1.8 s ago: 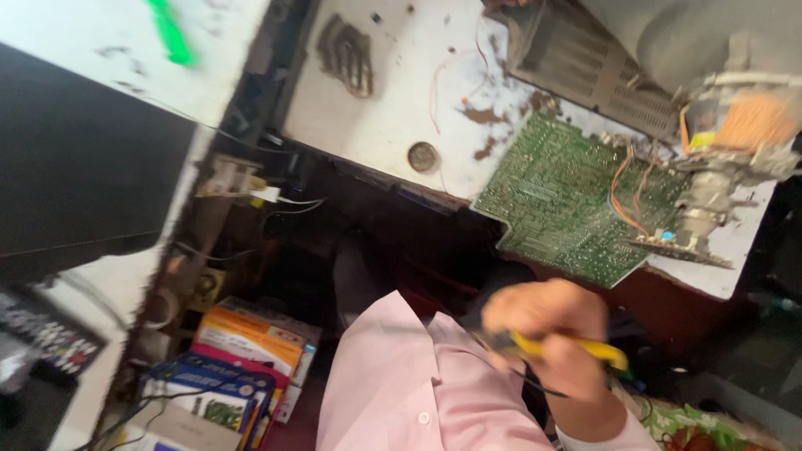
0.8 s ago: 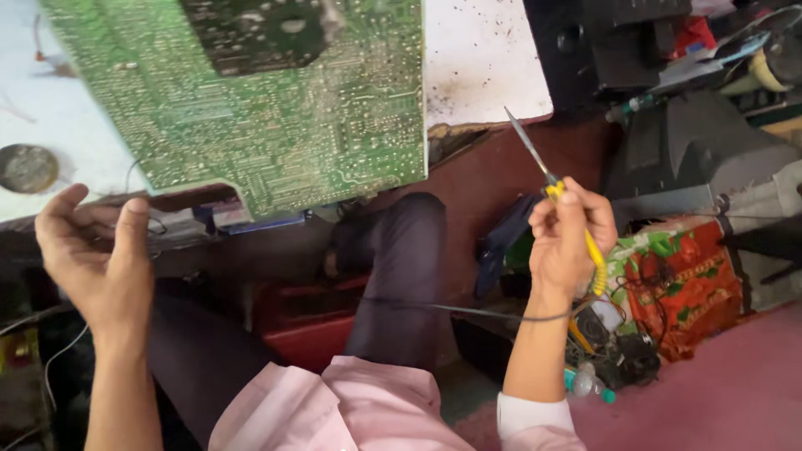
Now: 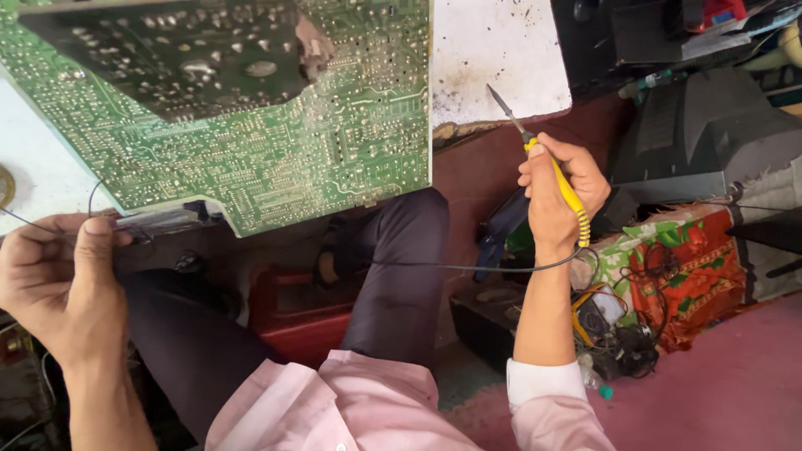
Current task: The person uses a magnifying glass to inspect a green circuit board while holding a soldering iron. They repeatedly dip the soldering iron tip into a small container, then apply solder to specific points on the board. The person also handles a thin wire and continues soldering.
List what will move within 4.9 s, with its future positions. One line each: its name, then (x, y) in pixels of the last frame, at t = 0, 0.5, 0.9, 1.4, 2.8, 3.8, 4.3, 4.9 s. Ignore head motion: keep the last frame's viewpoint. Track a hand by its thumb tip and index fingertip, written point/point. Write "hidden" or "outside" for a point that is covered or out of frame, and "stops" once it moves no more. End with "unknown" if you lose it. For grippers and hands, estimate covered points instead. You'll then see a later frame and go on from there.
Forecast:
yellow soldering iron: (536, 150) (558, 165) (407, 228) (281, 211) (280, 219) (193, 233) (173, 236) (170, 237)
thin dark wire: (95, 220) (100, 219) (103, 205) (105, 188) (108, 189) (66, 237) stops
left hand: (100, 221)/(85, 231) (101, 217)/(89, 220) (127, 182)/(122, 179) (127, 174)/(125, 176) (129, 172)/(127, 178) (75, 215)/(61, 220) (80, 217)/(69, 222) (81, 214)/(69, 222)
right hand: (539, 148)/(540, 141) (573, 166)/(573, 173) (421, 222)/(417, 220) (293, 209)/(285, 199) (294, 223)/(291, 208) (196, 234)/(191, 221) (176, 236)/(170, 225) (172, 237)/(167, 228)

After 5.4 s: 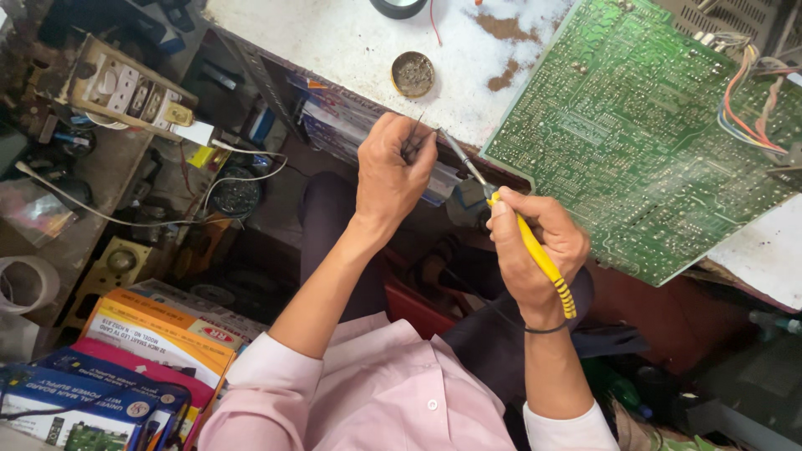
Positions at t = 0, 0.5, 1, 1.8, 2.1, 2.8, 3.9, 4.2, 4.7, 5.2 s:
yellow soldering iron: (499, 200) (498, 199) (499, 200) (500, 166) (483, 140) (474, 127) (507, 203) (498, 195) (495, 194) (489, 196)
thin dark wire: (414, 142) (414, 142) (415, 142) (391, 84) (405, 65) (405, 65) (414, 138) stops
left hand: (431, 137)/(421, 139) (431, 138)/(423, 139) (433, 136)/(422, 138) (406, 80)/(401, 73) (410, 67)/(407, 60) (411, 71)/(407, 63) (424, 135)/(421, 131) stops
right hand: (503, 204)/(503, 193) (503, 202)/(502, 191) (502, 202)/(502, 191) (504, 171)/(507, 158) (488, 141)/(488, 133) (477, 128)/(479, 121) (514, 203)/(514, 195) (504, 196)/(503, 188) (501, 193)/(501, 185) (492, 195)/(494, 186)

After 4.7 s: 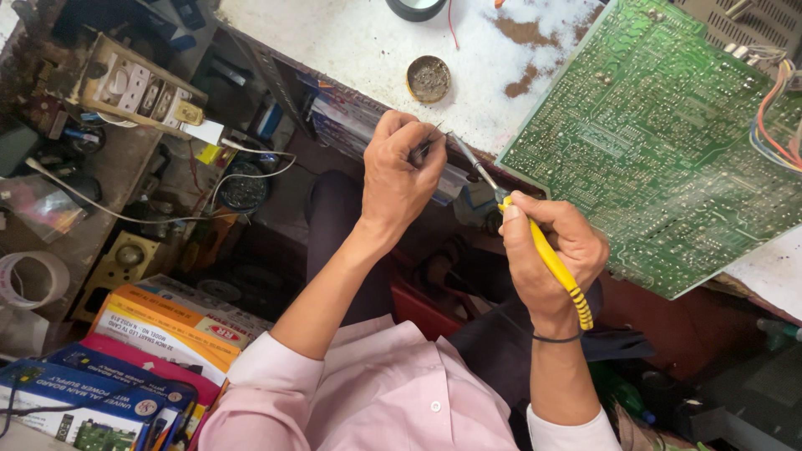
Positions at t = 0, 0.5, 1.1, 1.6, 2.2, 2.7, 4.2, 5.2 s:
yellow soldering iron: (510, 205) (504, 208) (504, 207) (511, 209) (503, 209) (503, 208) (586, 253) (576, 239)
thin dark wire: (427, 143) (426, 144) (426, 144) (427, 143) (428, 142) (428, 142) (484, 143) (484, 141)
left hand: (441, 139)/(436, 135) (440, 139)/(435, 135) (440, 142)/(436, 136) (440, 139)/(435, 136) (442, 138)/(436, 136) (441, 137)/(435, 135) (509, 146)/(499, 146) (510, 143)/(498, 145)
right hand: (517, 205)/(517, 197) (508, 207)/(510, 198) (505, 206)/(508, 199) (513, 210)/(517, 199) (507, 209)/(509, 200) (507, 208)/(509, 199) (599, 261)/(600, 252) (591, 243)/(588, 235)

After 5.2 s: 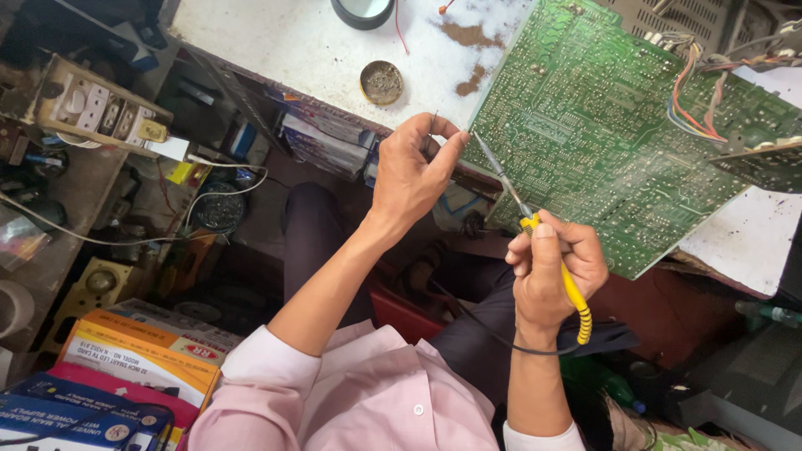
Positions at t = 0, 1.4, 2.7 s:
yellow soldering iron: (533, 224) (538, 230) (554, 232)
left hand: (462, 136)/(452, 140) (460, 134)/(453, 139) (452, 126)/(452, 121)
right hand: (547, 226)/(543, 219) (552, 234)/(551, 226) (567, 237)/(567, 231)

